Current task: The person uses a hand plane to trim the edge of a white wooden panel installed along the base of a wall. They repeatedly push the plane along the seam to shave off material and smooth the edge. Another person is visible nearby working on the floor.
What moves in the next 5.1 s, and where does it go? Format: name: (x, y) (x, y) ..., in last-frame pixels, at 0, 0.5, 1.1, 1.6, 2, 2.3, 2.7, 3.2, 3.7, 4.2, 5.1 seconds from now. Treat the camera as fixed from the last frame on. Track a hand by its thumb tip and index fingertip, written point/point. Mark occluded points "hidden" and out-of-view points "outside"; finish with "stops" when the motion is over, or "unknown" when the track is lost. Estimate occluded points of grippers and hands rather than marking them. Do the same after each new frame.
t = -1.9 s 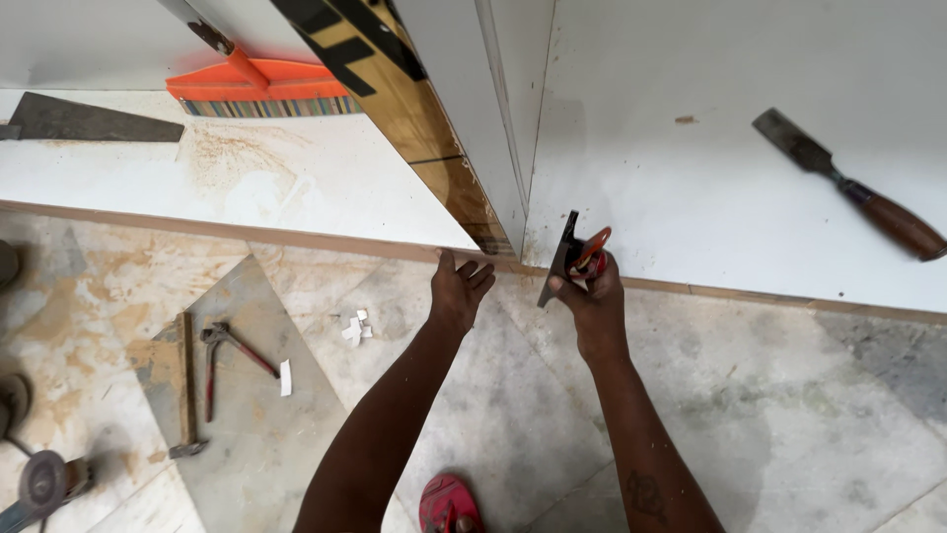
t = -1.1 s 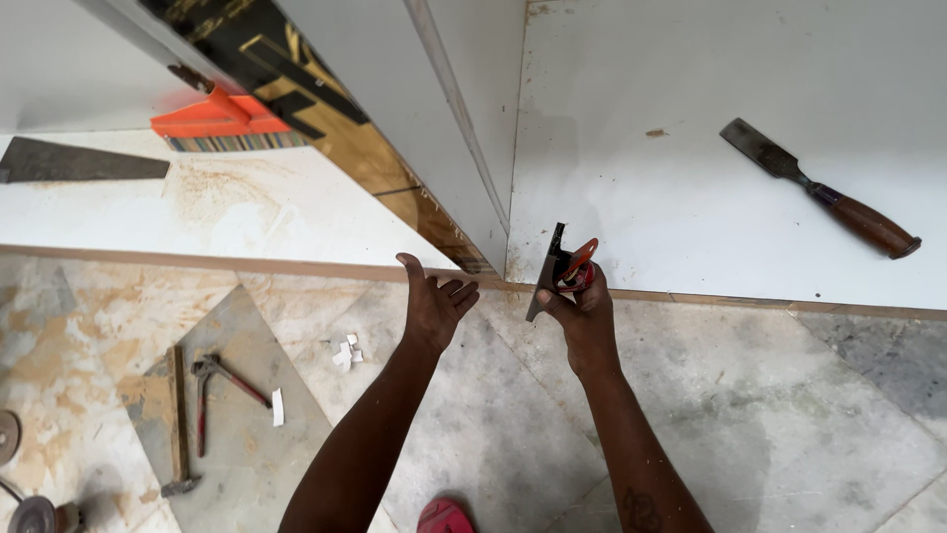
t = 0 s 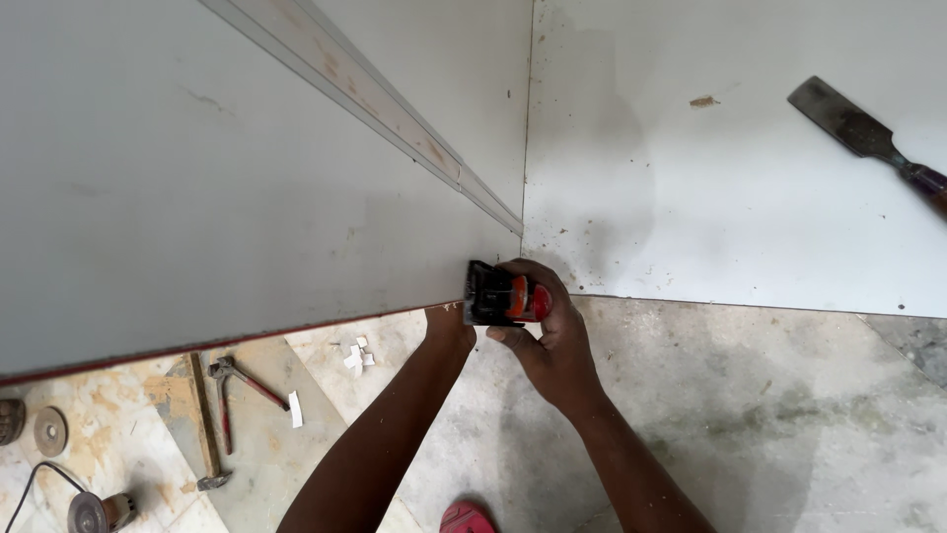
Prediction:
black and orange hand plane: (500, 296) (494, 305) (498, 287) (499, 260) (529, 275) (510, 258) (521, 264) (508, 266) (492, 246) (528, 270) (532, 278)
left hand: (452, 261)/(458, 260) (461, 265)/(464, 264) (477, 279)/(478, 270) (481, 257)/(485, 257) (478, 263)/(480, 261) (476, 255)/(487, 264) (479, 258)/(488, 269) (474, 253)/(495, 274) stops
right hand: (490, 331)/(512, 269) (493, 339)/(512, 272) (492, 326)/(513, 257) (484, 315)/(513, 236) (507, 299)/(531, 247) (496, 316)/(525, 229) (497, 301)/(523, 242) (477, 317)/(509, 234) (534, 294)/(506, 228) (572, 270)/(534, 243) (560, 259)/(529, 255)

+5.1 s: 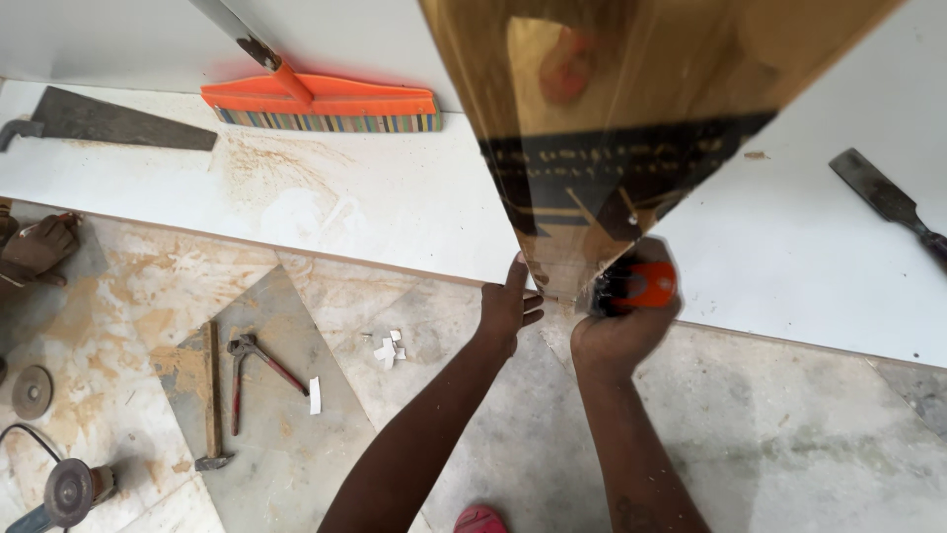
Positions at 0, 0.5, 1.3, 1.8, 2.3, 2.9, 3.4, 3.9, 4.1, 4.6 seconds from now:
black and orange hand plane: (621, 286) (639, 291) (610, 289) (642, 288) (604, 268) (600, 262) (587, 295) (579, 294) (605, 267) (591, 288)
left hand: (522, 256)/(530, 280) (520, 255)/(525, 276) (523, 254)/(531, 271) (525, 253)/(527, 272) (521, 267)/(530, 285) (519, 256)/(529, 287) (524, 249)/(500, 286) (523, 256)/(500, 288) (526, 252)/(503, 285) (529, 249)/(516, 279)
right hand: (654, 269)/(620, 263) (658, 281)/(621, 260) (637, 263)/(611, 261) (675, 275)/(630, 257) (634, 271)/(611, 268) (651, 242)/(613, 241) (628, 262)/(603, 253) (618, 263)/(595, 257) (651, 246)/(619, 236) (634, 256)/(608, 247)

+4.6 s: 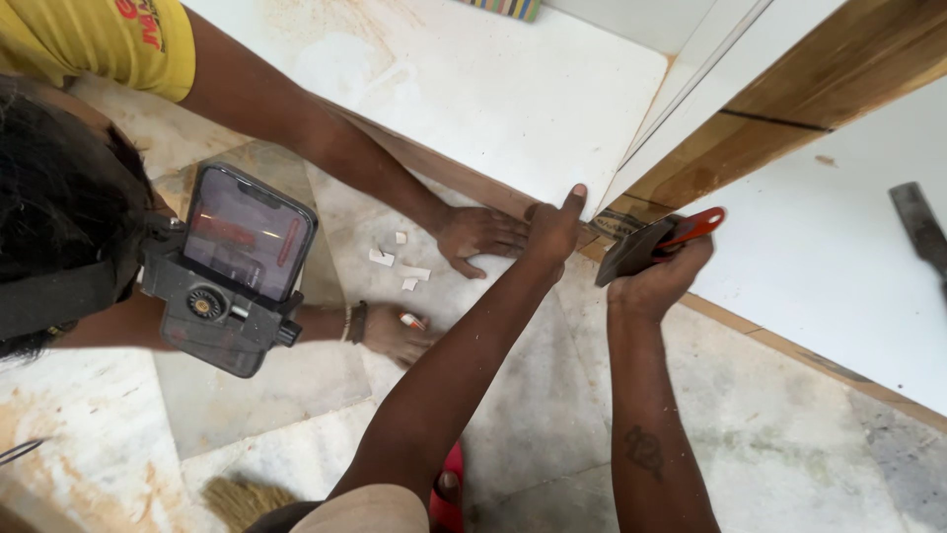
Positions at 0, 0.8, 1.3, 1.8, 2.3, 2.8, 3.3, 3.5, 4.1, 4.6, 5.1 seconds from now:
black and orange hand plane: (653, 246) (718, 219) (658, 249) (705, 241) (764, 232) (700, 240) (676, 247) (730, 237) (718, 246) (667, 257) (672, 256)
left hand: (584, 185)/(547, 215) (586, 188)/(551, 213) (587, 190)/(540, 216) (592, 195)/(550, 217) (595, 193)/(565, 225) (592, 195)/(571, 233) (589, 200)/(541, 224) (587, 200)/(546, 224) (589, 200)/(556, 229) (593, 202)/(553, 232) (589, 200)/(574, 224)
right hand: (720, 226)/(691, 208) (786, 227)/(755, 192) (725, 238)/(695, 218) (776, 243)/(732, 208) (822, 251)/(769, 210) (765, 244)/(726, 215) (748, 238)/(713, 215) (795, 247)/(739, 218) (780, 253)/(739, 219) (728, 248)/(698, 235) (742, 251)/(707, 233)

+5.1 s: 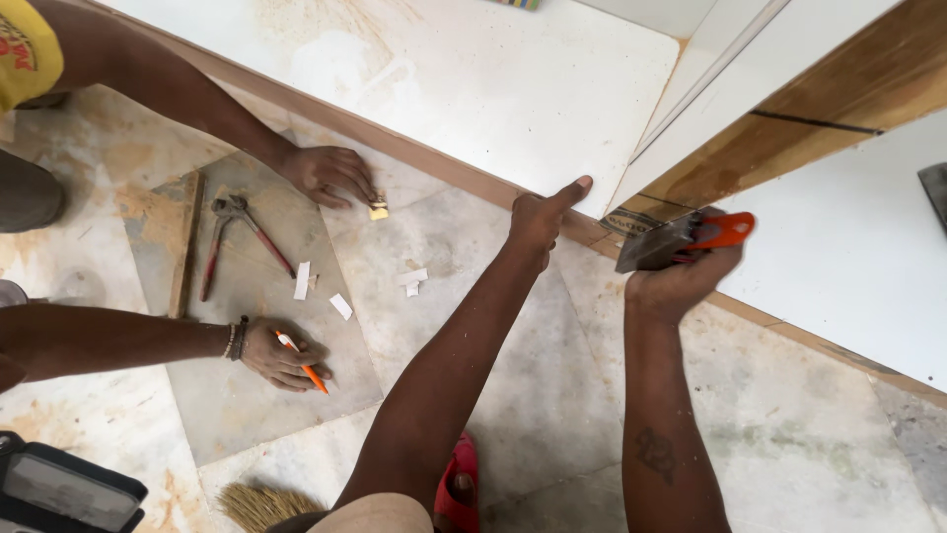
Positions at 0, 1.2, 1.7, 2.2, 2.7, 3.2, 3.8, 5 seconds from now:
black and orange hand plane: (675, 241) (777, 225) (671, 247) (661, 251) (698, 247) (680, 250) (679, 256) (697, 250)
right hand: (749, 233)/(711, 215) (832, 246)/(797, 192) (731, 243)/(705, 228) (722, 233)/(708, 233) (762, 235)/(742, 248) (739, 241)/(715, 246) (735, 245)/(713, 248) (760, 246)/(735, 250)

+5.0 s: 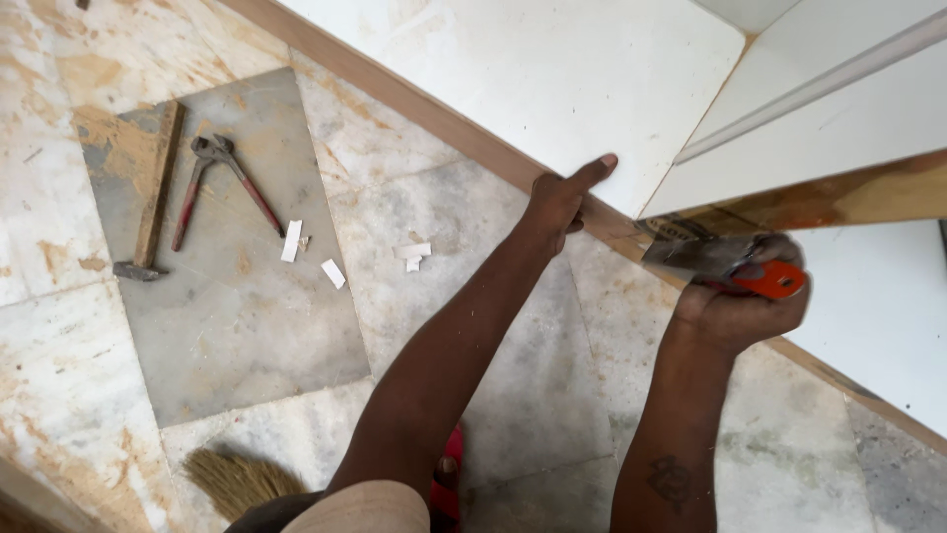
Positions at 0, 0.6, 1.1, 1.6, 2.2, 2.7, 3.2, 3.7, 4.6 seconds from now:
black and orange hand plane: (722, 264) (690, 262) (729, 274) (718, 255) (734, 252) (720, 257) (691, 259) (674, 267) (797, 261)
right hand: (785, 269)/(763, 269) (751, 262)/(733, 264) (810, 271)/(778, 271) (786, 260)/(760, 262) (806, 258)/(776, 261) (793, 252)/(767, 257) (771, 251)/(747, 252) (758, 256)/(736, 258) (873, 285)/(819, 294)

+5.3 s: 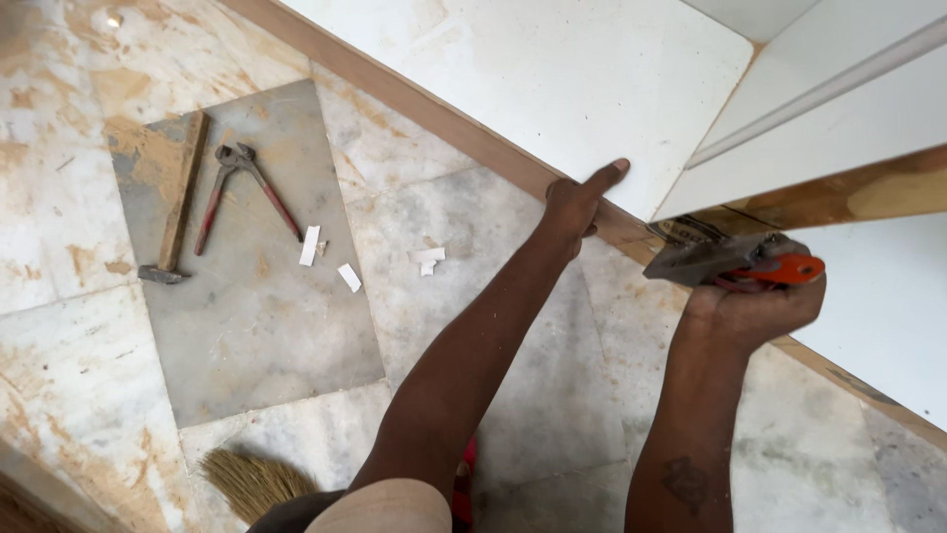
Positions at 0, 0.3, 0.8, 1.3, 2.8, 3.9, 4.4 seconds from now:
black and orange hand plane: (731, 262) (821, 251) (813, 261) (791, 265) (839, 371) (809, 403) (787, 389)
left hand: (625, 161)/(611, 193) (622, 156)/(606, 190) (627, 156)/(610, 189) (627, 161)/(610, 194) (812, 449)/(772, 347) (800, 442)/(750, 354) (772, 404)/(743, 339)
right hand: (830, 255)/(798, 257) (888, 264)/(853, 265) (879, 270)/(841, 267) (862, 266)/(828, 275) (875, 359)/(835, 333) (836, 396)/(805, 367) (842, 396)/(808, 358)

